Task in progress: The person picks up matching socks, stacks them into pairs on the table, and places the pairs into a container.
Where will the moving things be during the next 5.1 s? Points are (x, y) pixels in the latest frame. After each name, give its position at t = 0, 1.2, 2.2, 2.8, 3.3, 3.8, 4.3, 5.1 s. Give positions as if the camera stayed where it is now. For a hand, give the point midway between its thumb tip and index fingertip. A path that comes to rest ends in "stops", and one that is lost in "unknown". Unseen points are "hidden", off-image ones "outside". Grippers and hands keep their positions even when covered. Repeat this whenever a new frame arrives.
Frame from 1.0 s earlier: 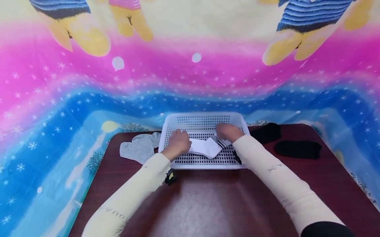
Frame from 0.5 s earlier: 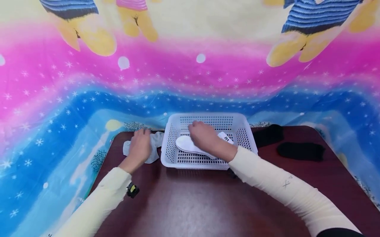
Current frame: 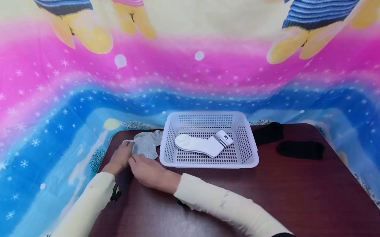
gray ankle sock: (141, 151) (145, 166) (211, 194) (215, 192) (215, 191) (216, 189) (216, 189) (211, 190)
left hand: (134, 149) (141, 168) (201, 198) (203, 191) (198, 188) (208, 191) (207, 191) (198, 186)
right hand: (137, 165) (148, 184) (228, 196) (228, 191) (229, 190) (225, 188) (226, 187) (221, 187)

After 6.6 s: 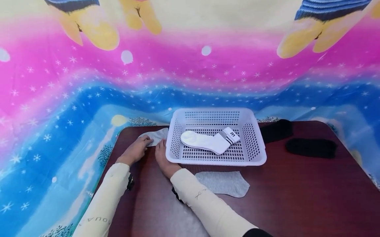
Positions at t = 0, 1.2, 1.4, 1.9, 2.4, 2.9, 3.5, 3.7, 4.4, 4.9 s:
gray ankle sock: (154, 137) (140, 158) (141, 166) (186, 180) (218, 188) (221, 183) (220, 183) stops
left hand: (151, 144) (138, 155) (139, 159) (171, 171) (202, 180) (204, 173) (202, 176) (201, 176) (208, 187) (209, 185)
right hand: (160, 146) (151, 161) (155, 174) (202, 177) (237, 179) (239, 172) (240, 176) (241, 178) (228, 186) (229, 185)

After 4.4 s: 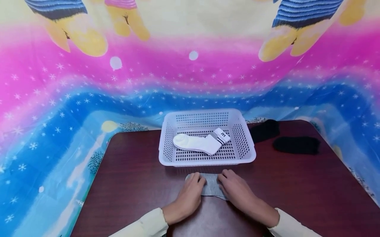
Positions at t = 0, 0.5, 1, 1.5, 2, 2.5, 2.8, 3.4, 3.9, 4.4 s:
left hand: (203, 187) (203, 185) (205, 186) (200, 182) (198, 182) (193, 178) (192, 180) (191, 175) (202, 186) (204, 184)
right hand: (222, 185) (223, 183) (221, 185) (223, 183) (224, 187) (234, 176) (233, 176) (233, 180) (223, 187) (222, 188)

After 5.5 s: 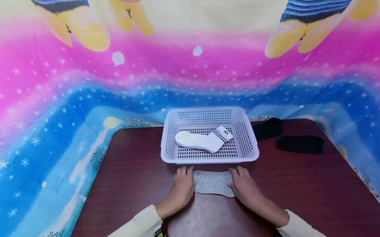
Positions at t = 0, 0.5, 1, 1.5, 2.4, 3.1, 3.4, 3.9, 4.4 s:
gray ankle sock: (213, 182) (214, 184) (217, 188) (216, 181) (204, 126) (201, 126) (202, 131) (206, 136) (205, 136)
left hand: (196, 175) (196, 180) (198, 183) (197, 173) (184, 123) (185, 124) (186, 127) (190, 133) (188, 133)
right hand: (231, 177) (232, 182) (233, 188) (238, 180) (226, 119) (222, 119) (222, 128) (223, 129) (223, 132)

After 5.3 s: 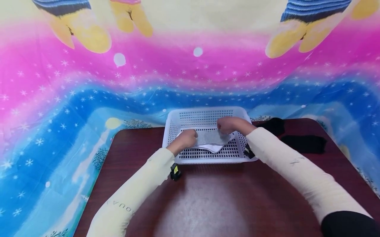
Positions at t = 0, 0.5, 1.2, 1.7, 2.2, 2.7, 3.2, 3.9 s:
black ankle sock: (304, 144) (304, 144) (304, 144) (301, 144) (292, 149) (278, 171) (248, 191) (228, 194)
left hand: (199, 140) (233, 146) (302, 151) (305, 158) (291, 163) (271, 183) (235, 197) (216, 196)
right hand: (223, 132) (252, 127) unknown

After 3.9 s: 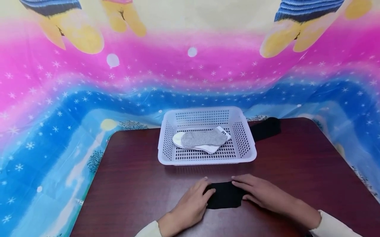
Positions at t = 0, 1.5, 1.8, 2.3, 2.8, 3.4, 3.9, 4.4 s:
left hand: (213, 197) (209, 201) (210, 200) (209, 205) (202, 206) (201, 196) (196, 186) (197, 190)
right hand: (239, 192) (232, 197) (230, 195) (234, 201) (237, 202) (238, 198) (239, 186) (236, 183)

